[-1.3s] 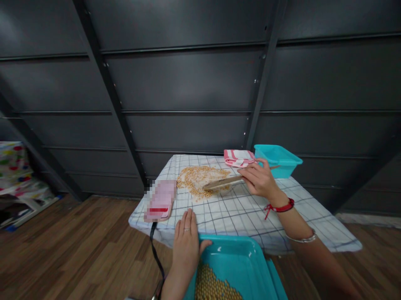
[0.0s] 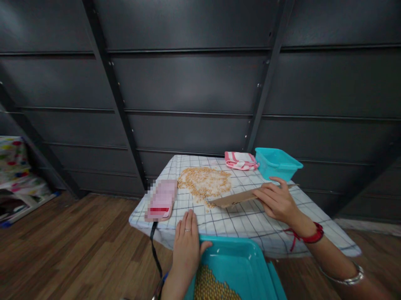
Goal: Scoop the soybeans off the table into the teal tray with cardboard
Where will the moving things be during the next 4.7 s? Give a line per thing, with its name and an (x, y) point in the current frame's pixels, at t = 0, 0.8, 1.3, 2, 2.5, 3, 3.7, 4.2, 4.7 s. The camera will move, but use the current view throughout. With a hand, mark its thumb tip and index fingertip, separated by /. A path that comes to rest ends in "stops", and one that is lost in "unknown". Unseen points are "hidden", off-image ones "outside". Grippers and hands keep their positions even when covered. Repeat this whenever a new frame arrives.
brown cardboard sheet: (247, 196) (250, 199) (251, 199) (250, 201) (270, 193) (266, 203) (264, 202) stops
right hand: (262, 195)/(250, 194) (267, 198)/(256, 197) (268, 198)/(258, 197) (267, 200)/(256, 200) (279, 191)/(272, 189) (280, 203)/(269, 201) (276, 202)/(267, 200) (276, 202)/(265, 200) (274, 201)/(264, 199)

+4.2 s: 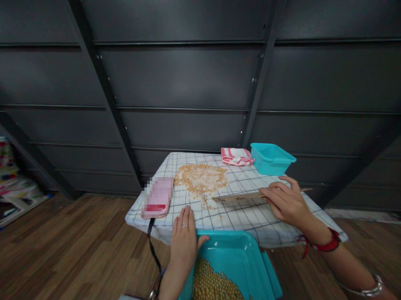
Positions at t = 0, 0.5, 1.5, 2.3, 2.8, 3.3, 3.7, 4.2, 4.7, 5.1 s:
brown cardboard sheet: (254, 196) (254, 195) (252, 201) (248, 200) (247, 204) (246, 205) (245, 207) (256, 221) (262, 211) (267, 228)
right hand: (268, 195)/(258, 194) (266, 194)/(256, 192) (269, 199)/(257, 198) (266, 196)/(255, 197) (266, 201)/(255, 201) (263, 202)/(252, 202) (263, 203)/(252, 204) (283, 215)/(268, 217) (280, 207)/(269, 208) (293, 224)/(278, 223)

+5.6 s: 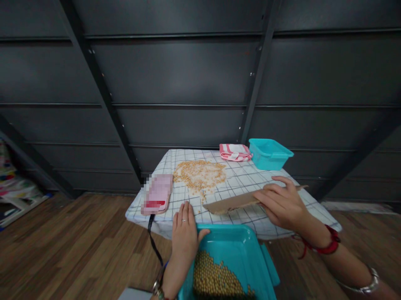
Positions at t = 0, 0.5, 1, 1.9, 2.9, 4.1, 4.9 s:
brown cardboard sheet: (247, 201) (242, 205) (252, 207) (247, 193) (237, 164) (234, 173) (243, 169)
right hand: (263, 197)/(252, 199) (259, 200)/(248, 202) (271, 200)/(262, 199) (259, 190)/(250, 189) (251, 164)/(239, 159) (245, 169)/(237, 166) (250, 166)/(244, 163)

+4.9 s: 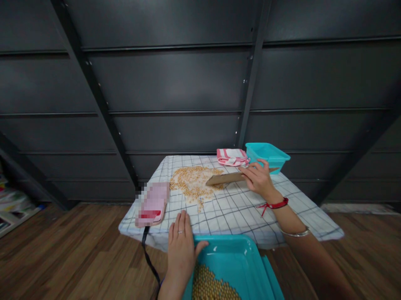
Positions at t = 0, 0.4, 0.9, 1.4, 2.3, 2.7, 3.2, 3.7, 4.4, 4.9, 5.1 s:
brown cardboard sheet: (236, 177) (236, 176) (244, 183) (248, 180) (249, 182) (246, 182) (242, 184) (248, 187) (256, 190) (256, 189) (256, 193)
right hand: (243, 173)/(237, 170) (242, 172)/(236, 169) (252, 178)/(245, 175) (254, 175)/(248, 172) (256, 177)/(249, 174) (254, 177)/(247, 175) (251, 179)/(244, 177) (258, 182)/(251, 180) (264, 185)/(257, 182) (271, 191)/(258, 189) (272, 198)/(254, 195)

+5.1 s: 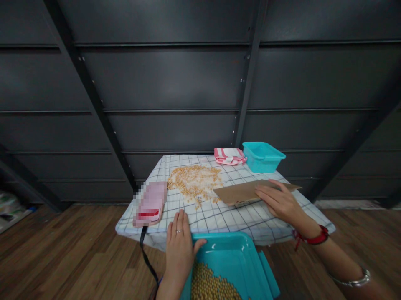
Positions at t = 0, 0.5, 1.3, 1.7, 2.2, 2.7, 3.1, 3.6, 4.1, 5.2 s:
brown cardboard sheet: (253, 192) (261, 191) (267, 193) (269, 193) (265, 192) (264, 202) (264, 206) (256, 208) (253, 210) (257, 212)
right hand: (269, 196)/(252, 194) (276, 200)/(258, 196) (289, 201)/(271, 195) (286, 199)/(269, 196) (282, 200)/(265, 196) (289, 212)/(269, 207) (289, 216)/(271, 210) (281, 216)/(262, 213) (277, 219)/(258, 215) (281, 224)/(262, 218)

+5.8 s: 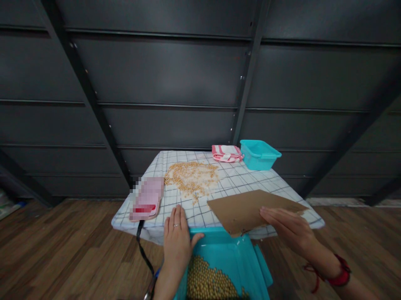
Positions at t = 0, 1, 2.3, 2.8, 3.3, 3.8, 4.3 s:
brown cardboard sheet: (253, 211) (257, 207) (254, 227) (251, 219) (253, 231) (251, 210) (262, 222)
right hand: (276, 222)/(259, 215) (283, 220)/(265, 212) (286, 240)/(266, 229) (283, 230)/(266, 221) (287, 236)/(265, 228) (277, 215)/(259, 212) (293, 233)/(273, 226)

